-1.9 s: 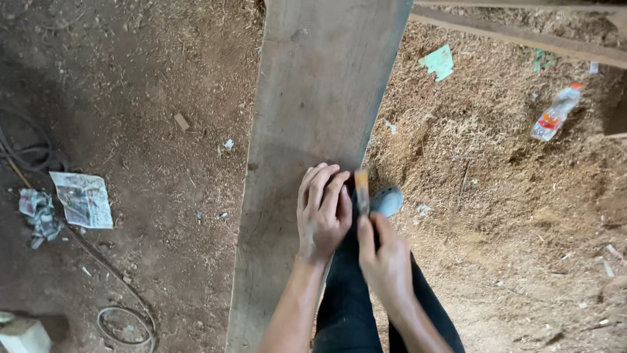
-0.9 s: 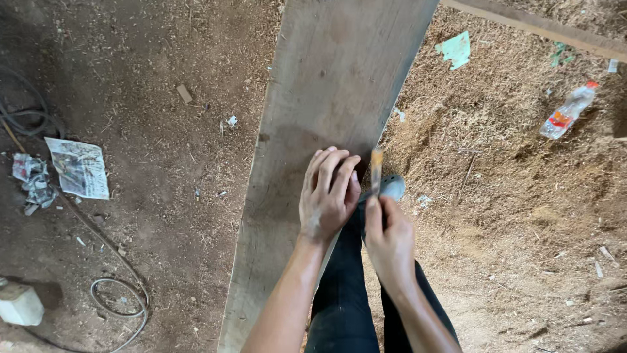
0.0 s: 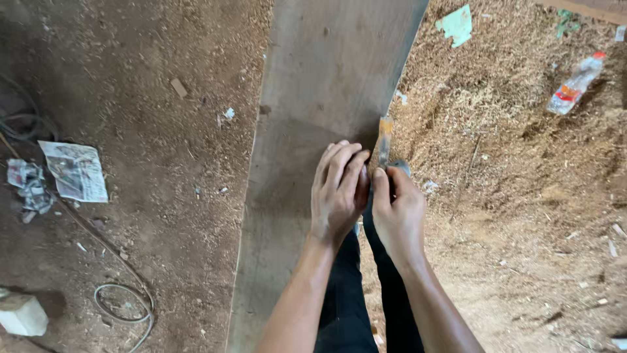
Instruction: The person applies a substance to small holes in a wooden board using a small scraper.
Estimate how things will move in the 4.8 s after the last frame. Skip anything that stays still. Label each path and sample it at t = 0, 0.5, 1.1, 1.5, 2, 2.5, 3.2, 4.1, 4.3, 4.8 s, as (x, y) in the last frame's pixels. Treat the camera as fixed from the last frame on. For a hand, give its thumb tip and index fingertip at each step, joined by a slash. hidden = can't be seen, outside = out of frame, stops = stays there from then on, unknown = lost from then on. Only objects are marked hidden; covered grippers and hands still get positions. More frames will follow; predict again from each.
small metal scraper with orange-stained blade: (385, 143) (373, 181) (376, 162) (361, 185) (361, 200) (364, 183) (367, 187) (354, 221) (358, 213) (351, 236)
left hand: (363, 167)/(366, 153) (348, 183)/(353, 164) (348, 185)/(352, 166) (345, 204)/(341, 172) (338, 216)/(335, 184) (339, 215)/(334, 183) (340, 216)/(337, 184) (326, 227)/(329, 203) (323, 228)/(329, 205) (326, 243)/(328, 218)
right hand: (381, 183)/(377, 188) (369, 203)/(363, 209) (366, 202)/(364, 200) (358, 214)/(358, 212) (355, 227)/(353, 228) (355, 226)/(353, 228) (360, 225)/(355, 231) (351, 245)/(351, 245) (352, 249)/(352, 247) (346, 263)/(345, 261)

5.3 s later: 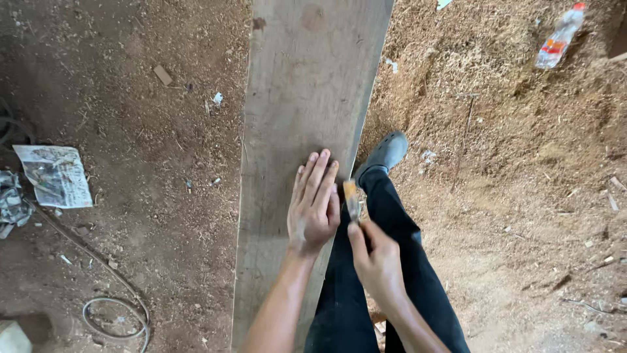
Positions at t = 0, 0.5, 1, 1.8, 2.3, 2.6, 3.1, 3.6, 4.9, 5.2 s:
small metal scraper with orange-stained blade: (352, 201) (355, 178) (347, 219) (343, 228) (346, 214) (339, 251) (335, 242) (338, 263) (339, 251) (336, 270)
left hand: (330, 183)/(334, 159) (325, 218)/(324, 196) (325, 223)/(323, 199) (327, 230)/(327, 210) (316, 244)/(318, 225) (316, 246)/(319, 227) (310, 266)/(311, 248) (317, 264)/(322, 245) (314, 292)/(316, 279) (311, 290)/(313, 277)
right hand: (353, 204)/(352, 210) (359, 210)/(359, 213) (347, 241)/(345, 243) (347, 244)/(346, 240) (349, 249)/(348, 254) (338, 269)/(335, 270) (337, 274)/(337, 278) (339, 284)/(336, 281) (339, 285)/(338, 284) (330, 300)/(329, 305)

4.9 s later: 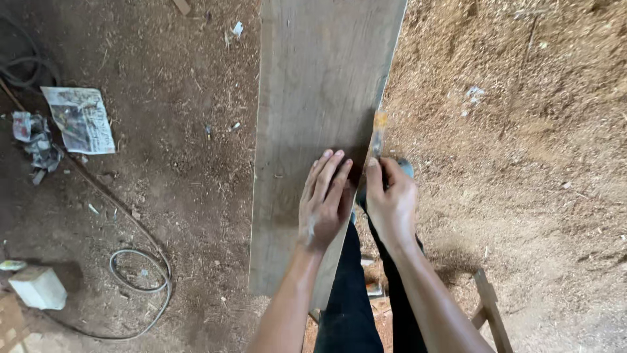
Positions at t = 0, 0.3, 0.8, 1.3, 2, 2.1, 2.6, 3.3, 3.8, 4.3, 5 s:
small metal scraper with orange-stained blade: (377, 135) (371, 166) (360, 195) (358, 214) (375, 160) (380, 148) (383, 131) (383, 118) (398, 65) (400, 59) outside
left hand: (344, 182)/(347, 163) (341, 181)/(344, 164) (327, 200)/(334, 180) (333, 193)/(338, 174) (341, 184)/(342, 170) (344, 174)/(345, 160) (355, 114)/(358, 99) (364, 86)/(367, 66) (366, 86)/(365, 70) (368, 82)/(367, 70) outside
right hand: (375, 177)/(373, 182) (363, 201)/(361, 210) (358, 226)/(355, 230) (356, 228)/(356, 234) (376, 189)/(373, 193) (379, 182)/(377, 188) (387, 149)/(385, 152) (378, 142)/(378, 147) (393, 111)/(388, 115) (403, 67)/(398, 85) outside/(414, 15)

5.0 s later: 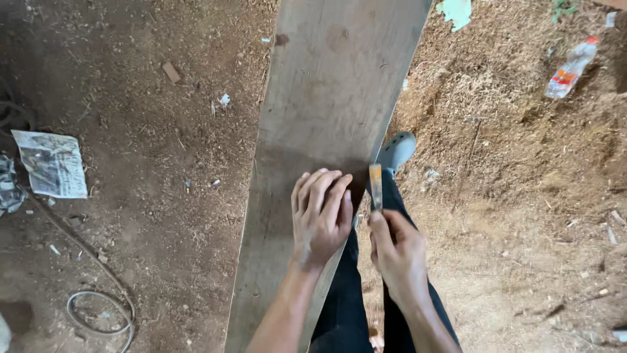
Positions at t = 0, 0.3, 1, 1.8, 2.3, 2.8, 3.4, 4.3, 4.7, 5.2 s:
small metal scraper with orange-stained blade: (376, 186) (381, 145) (409, 102) (427, 59) outside outside outside outside outside outside
left hand: (345, 188)/(346, 173) (361, 149)/(363, 131) (382, 84)/(384, 70) (394, 71)/(399, 55) outside outside outside outside outside outside
right hand: (374, 208)/(365, 215) (381, 171)/(375, 188) (410, 135)/(400, 153) (436, 71)/(428, 81) outside/(455, 12) outside outside outside outside outside

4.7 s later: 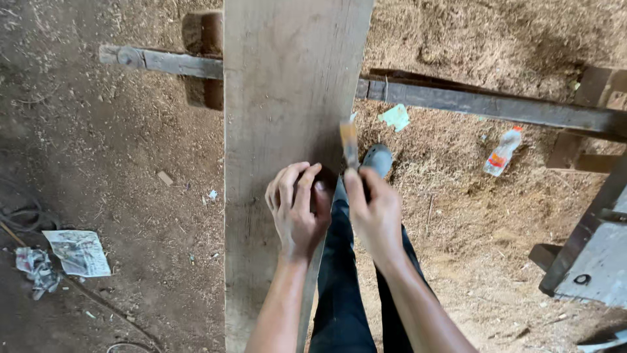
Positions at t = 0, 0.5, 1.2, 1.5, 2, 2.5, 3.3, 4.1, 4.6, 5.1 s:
small metal scraper with orange-stained blade: (350, 145) (361, 106) (379, 25) (370, 39) (362, 31) (370, 5) outside outside outside outside
left hand: (318, 186)/(317, 169) (318, 184)/(317, 170) (340, 97)/(335, 79) (342, 26)/outside (338, 5)/outside (333, 3)/outside (287, 35)/outside (258, 50)/(234, 3) (241, 40)/(233, 2) (217, 26)/outside
right hand: (350, 177)/(348, 182) (362, 148)/(358, 164) (376, 76)/(375, 107) (379, 66)/(370, 89) (360, 52)/(358, 72) (366, 43)/(361, 75) outside/(296, 5) outside/(278, 20) outside outside/(296, 13)

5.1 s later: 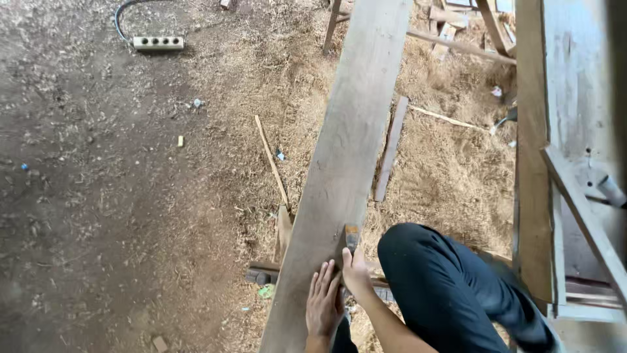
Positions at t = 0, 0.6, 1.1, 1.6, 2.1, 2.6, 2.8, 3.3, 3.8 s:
small metal scraper with orange-stained blade: (351, 238) (366, 221) (340, 110) (330, 113) (329, 110) (351, 106) (409, 111) (379, 100) (407, 169)
long wooden board: (341, 172) (341, 172) (341, 172) (341, 172) (341, 172) (341, 172) (335, 194) (328, 208) (332, 182)
left hand: (340, 286)/(339, 268) (344, 283)/(338, 271) (352, 223)/(329, 216) (373, 229)/(334, 212) (369, 224)/(327, 210) (356, 209)/(333, 214) (318, 196)/(293, 201) (305, 193)/(291, 205) (363, 173)/(357, 166)
right hand: (344, 257)/(349, 259) (372, 229)/(373, 234) (352, 123)/(353, 118) (345, 121)/(348, 111) (349, 122)/(354, 118) (361, 114)/(353, 102) (393, 88)/(393, 98) (368, 73)/(369, 73) (396, 136)/(399, 152)

